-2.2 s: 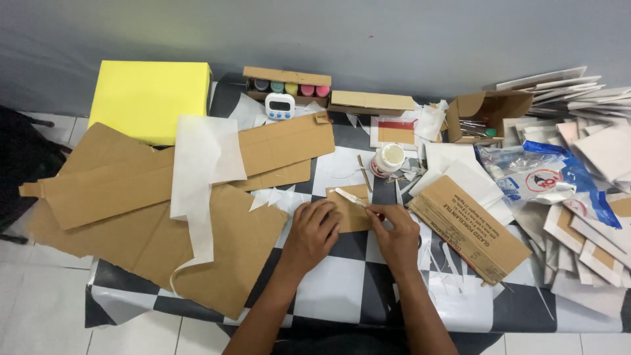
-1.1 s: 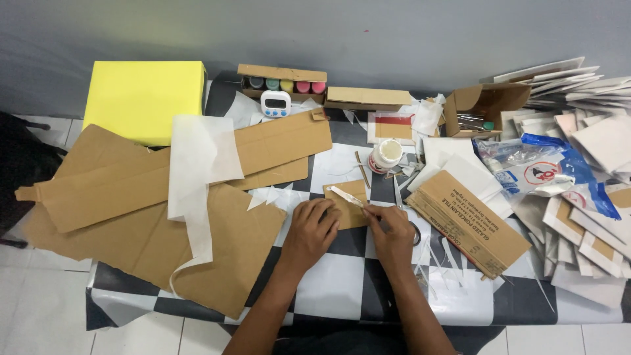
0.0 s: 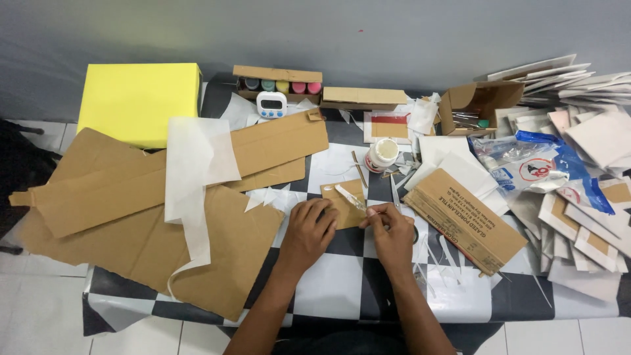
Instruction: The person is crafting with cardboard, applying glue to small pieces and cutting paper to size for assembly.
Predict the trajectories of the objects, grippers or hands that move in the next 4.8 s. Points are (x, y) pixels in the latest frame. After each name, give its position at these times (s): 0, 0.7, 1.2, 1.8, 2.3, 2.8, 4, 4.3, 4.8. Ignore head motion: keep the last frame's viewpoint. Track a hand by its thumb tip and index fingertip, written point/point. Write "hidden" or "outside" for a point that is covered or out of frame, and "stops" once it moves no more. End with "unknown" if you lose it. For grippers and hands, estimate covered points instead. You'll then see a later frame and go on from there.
thin glue spatula: (352, 198) (355, 199) (355, 199) (360, 195) (352, 197) (353, 197) (387, 147) (387, 148) (398, 149)
right hand: (369, 208)/(366, 211) (372, 210)/(368, 211) (374, 210)/(370, 209) (379, 205)/(376, 207) (368, 214)/(368, 216) (367, 214)/(369, 220) (398, 157)/(396, 161) (399, 153)/(393, 153) (409, 146)/(404, 146)

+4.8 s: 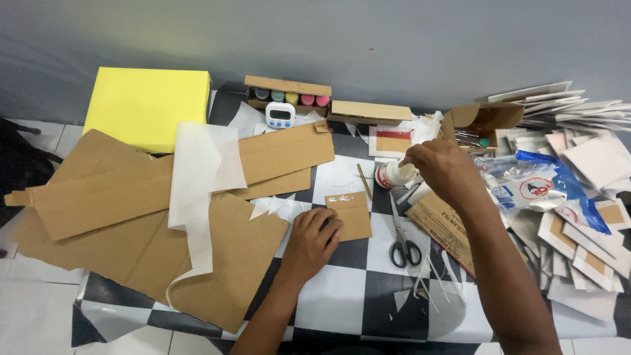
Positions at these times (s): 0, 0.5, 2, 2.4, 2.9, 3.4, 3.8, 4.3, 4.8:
small square cardboard piece: (348, 216) (349, 216) (348, 215) (347, 216) (347, 216) (347, 216) (347, 216) (345, 213) (340, 205)
thin glue spatula: (403, 163) (439, 162) (372, 206) (373, 207) (377, 206) (375, 209) (368, 210) (361, 207) (365, 226)
left hand: (338, 231)/(341, 226) (338, 231)/(340, 224) (338, 232)/(341, 225) (338, 233)/(340, 226) (338, 234)/(340, 226) (338, 233)/(341, 225) (338, 234)/(341, 226) (336, 232)/(333, 223) (326, 217)/(327, 209)
right hand: (414, 160)/(409, 160) (467, 161)/(466, 156) (385, 218)/(385, 214) (386, 220)/(386, 219) (388, 219)/(389, 218) (389, 222)/(388, 220) (384, 223)/(382, 222) (382, 221)/(379, 218) (384, 238)/(384, 231)

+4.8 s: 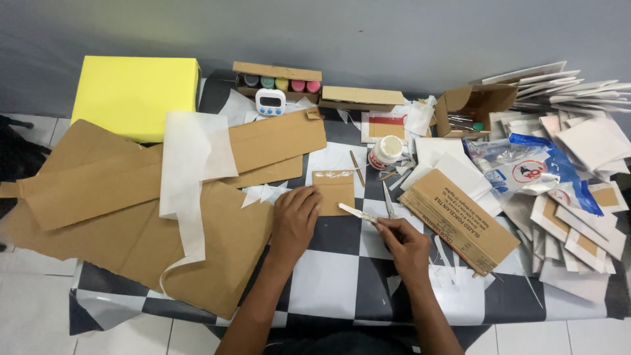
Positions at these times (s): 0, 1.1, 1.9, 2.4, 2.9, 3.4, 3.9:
small square cardboard piece: (333, 192) (338, 163) (338, 151) stops
thin glue spatula: (359, 213) (375, 197) (373, 179) (372, 180) (372, 181) (365, 183) (358, 182)
left hand: (319, 205)/(321, 197) (330, 161)/(330, 154) (331, 156)/(327, 142) stops
right hand: (377, 224)/(377, 218) (391, 215)/(393, 212) (390, 196)/(392, 189) (387, 197)/(389, 190) (387, 199)/(390, 192) (380, 202)/(382, 196) (373, 201)/(374, 195)

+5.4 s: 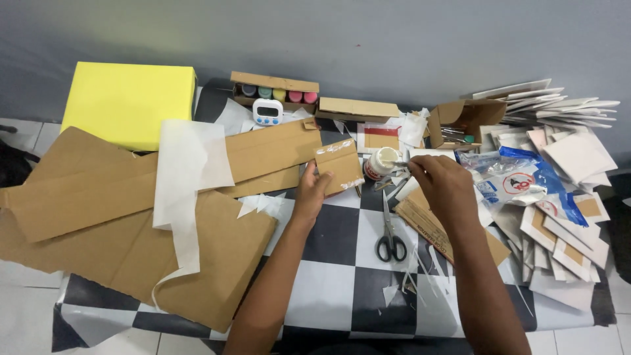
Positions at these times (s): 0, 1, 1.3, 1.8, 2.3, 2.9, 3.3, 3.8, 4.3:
thin glue spatula: (400, 164) (389, 155) (406, 154) (374, 188) (345, 196) (349, 192) (345, 197) (354, 196) (343, 197)
right hand: (408, 164)/(411, 162) (398, 150)/(396, 150) (427, 149)/(426, 148) (401, 198)/(399, 193) (363, 208)/(364, 200) (368, 205)/(369, 197) (368, 206)/(362, 205) (377, 203)/(372, 202) (365, 204)/(359, 203)

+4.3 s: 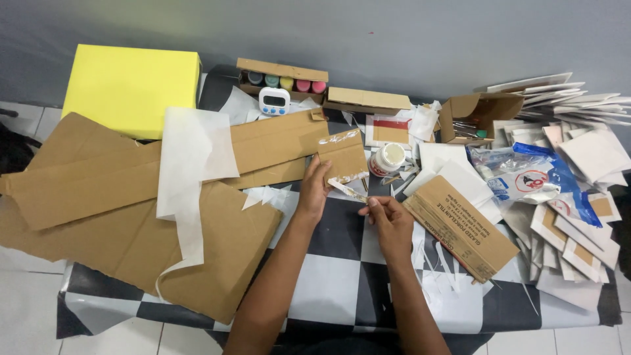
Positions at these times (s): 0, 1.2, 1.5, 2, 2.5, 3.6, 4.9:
small square cardboard piece: (342, 157) (349, 160) (350, 160) (349, 160) (350, 161) (350, 165) (351, 167)
thin glue spatula: (349, 191) (393, 152) (393, 156) (393, 157) (392, 155) (388, 184) (393, 172)
left hand: (329, 161)/(324, 148) (343, 160)/(336, 143) (345, 161)/(341, 143) (342, 161)/(339, 145) (342, 163)/(342, 144) (337, 163)/(341, 152) (339, 164)/(345, 158)
right hand: (371, 199)/(365, 198) (400, 151)/(402, 155) (403, 152)/(398, 153) (407, 155)/(402, 153) (399, 154)/(400, 157) (411, 189)/(411, 186) (416, 178)/(416, 176)

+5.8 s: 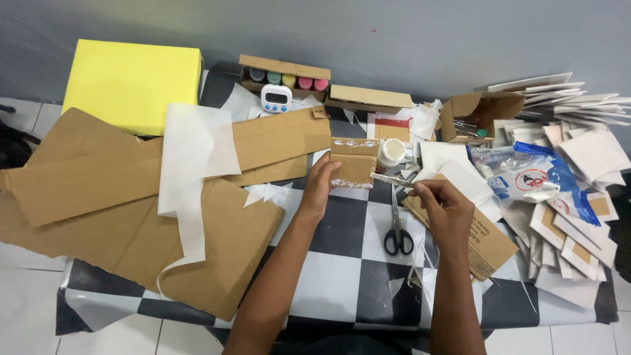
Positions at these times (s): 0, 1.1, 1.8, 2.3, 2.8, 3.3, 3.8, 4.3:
thin glue spatula: (392, 180) (395, 170) (390, 183) (391, 174) (397, 167) (400, 167) (411, 162) (402, 150)
right hand: (415, 184)/(415, 183) (420, 176)/(419, 172) (414, 185)/(414, 183) (417, 178)/(416, 176) (421, 171)/(421, 169) (424, 172)/(424, 171) (436, 170)/(435, 167) (415, 149)/(414, 148)

